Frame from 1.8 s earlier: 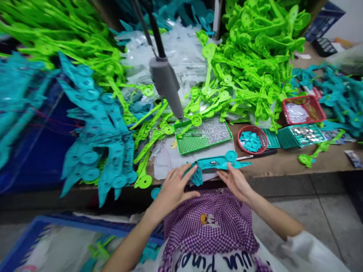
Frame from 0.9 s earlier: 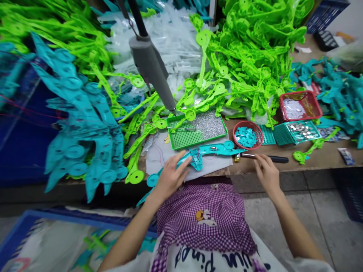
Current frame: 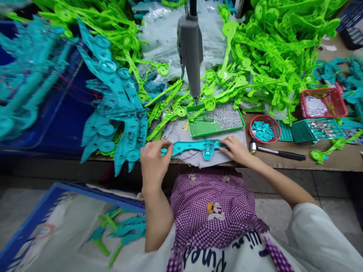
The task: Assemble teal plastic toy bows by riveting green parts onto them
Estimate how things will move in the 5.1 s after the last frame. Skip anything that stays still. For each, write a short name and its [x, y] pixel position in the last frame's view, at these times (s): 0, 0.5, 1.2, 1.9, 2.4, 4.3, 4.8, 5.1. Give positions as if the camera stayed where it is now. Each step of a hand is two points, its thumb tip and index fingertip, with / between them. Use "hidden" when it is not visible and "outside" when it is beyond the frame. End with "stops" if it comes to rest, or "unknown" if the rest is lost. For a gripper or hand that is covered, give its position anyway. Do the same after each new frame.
left hand: [173, 147]/[173, 148] [194, 161]/[193, 161] [188, 156]/[184, 156] [188, 149]/[187, 143] [189, 166]/[189, 164] [213, 176]/[210, 177] [195, 158]/[193, 150] [192, 153]/[194, 154]
right hand: [220, 149]/[217, 145] [221, 150]/[219, 145] [222, 154]/[219, 143] [193, 182]/[191, 170] [243, 126]/[245, 140] unknown

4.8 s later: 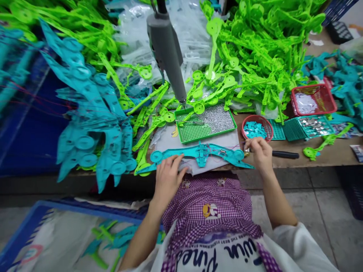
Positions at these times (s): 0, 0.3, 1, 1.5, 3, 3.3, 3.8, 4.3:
left hand: [186, 166]/[184, 158] [183, 161]/[185, 161] [142, 184]/[144, 183] [129, 141]/[128, 140] [97, 18]/outside [135, 78]/[154, 76] [128, 102]/[133, 97] [98, 81]/[104, 76]
right hand: [244, 143]/[242, 148] [273, 146]/[276, 140] [223, 159]/[211, 153] [220, 159]/[210, 152] [210, 150]/[207, 150] [203, 155]/[197, 155] [187, 125]/[180, 122] [179, 141]/[174, 140]

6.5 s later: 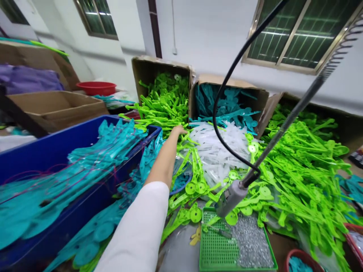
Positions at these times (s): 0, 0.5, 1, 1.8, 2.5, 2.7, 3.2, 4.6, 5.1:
green plastic arm with disc: hidden hidden [176, 142] outside [342, 236] [326, 225] [341, 239] hidden hidden
green plastic arm with disc: hidden [184, 123] [188, 142] [188, 142] [188, 142] [189, 140] [188, 138] [189, 147] [189, 147]

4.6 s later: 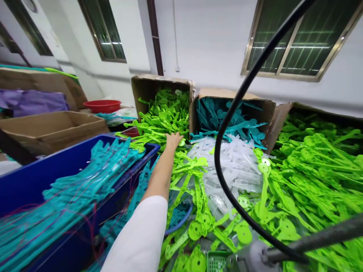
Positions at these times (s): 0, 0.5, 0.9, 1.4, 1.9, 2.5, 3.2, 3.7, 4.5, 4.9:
green plastic arm with disc: hidden [179, 137] [188, 171] [165, 221] outside outside outside outside outside outside
left hand: [182, 139]/[184, 138] [175, 134]/[181, 134] [179, 171]/[193, 166] [170, 229]/[189, 211] unknown

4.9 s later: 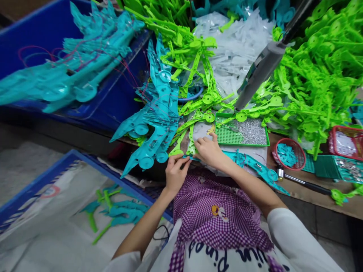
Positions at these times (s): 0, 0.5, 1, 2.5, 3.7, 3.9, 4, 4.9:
green plastic arm with disc: [192, 145] [198, 144] [195, 145] [196, 144] [196, 144] [196, 145] [198, 145] [201, 143]
left hand: [190, 160]/[190, 158] [193, 159]/[193, 157] [192, 161]/[192, 159] [197, 160]/[193, 159] [197, 158]/[195, 145] [198, 158]/[195, 148] [199, 157]/[196, 148] [198, 158]/[201, 150]
right hand: [195, 154]/[196, 148] [200, 154]/[198, 145] [199, 154]/[196, 144] [200, 153]/[199, 146] [203, 151]/[196, 150] [203, 152]/[198, 152] [204, 151]/[198, 146] [239, 134]/[234, 131]

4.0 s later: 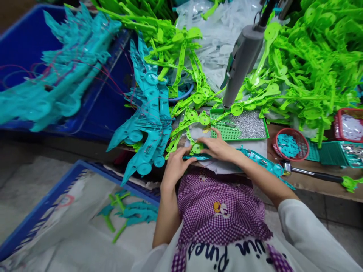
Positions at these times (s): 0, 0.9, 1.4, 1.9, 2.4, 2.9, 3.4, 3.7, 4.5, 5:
teal plastic bow half: [235, 155] [240, 157] [241, 155] [241, 155] [241, 155] [241, 155] [250, 154] [246, 159] [246, 155] [242, 155]
green plastic arm with disc: hidden hidden [246, 100] [263, 124] [290, 166] [292, 164] [326, 189] [316, 188] [300, 169] [288, 162]
left hand: [196, 157]/[192, 147] [195, 158]/[197, 149] [193, 178]/[197, 169] [255, 139]/[256, 136] [281, 172]/[283, 169] [283, 168]/[286, 166] [293, 171]/[301, 166] [279, 146]/[278, 151] [278, 174]/[281, 176] [276, 182]/[276, 182]
right hand: [200, 151]/[193, 146] [234, 129]/[229, 127] [234, 115]/[233, 106] [259, 128]/[267, 116] [312, 174]/[310, 166] [322, 172]/[319, 164] [328, 184]/[307, 184] [324, 182]/[311, 173] [309, 160]/[304, 153] [291, 159]/[286, 154]

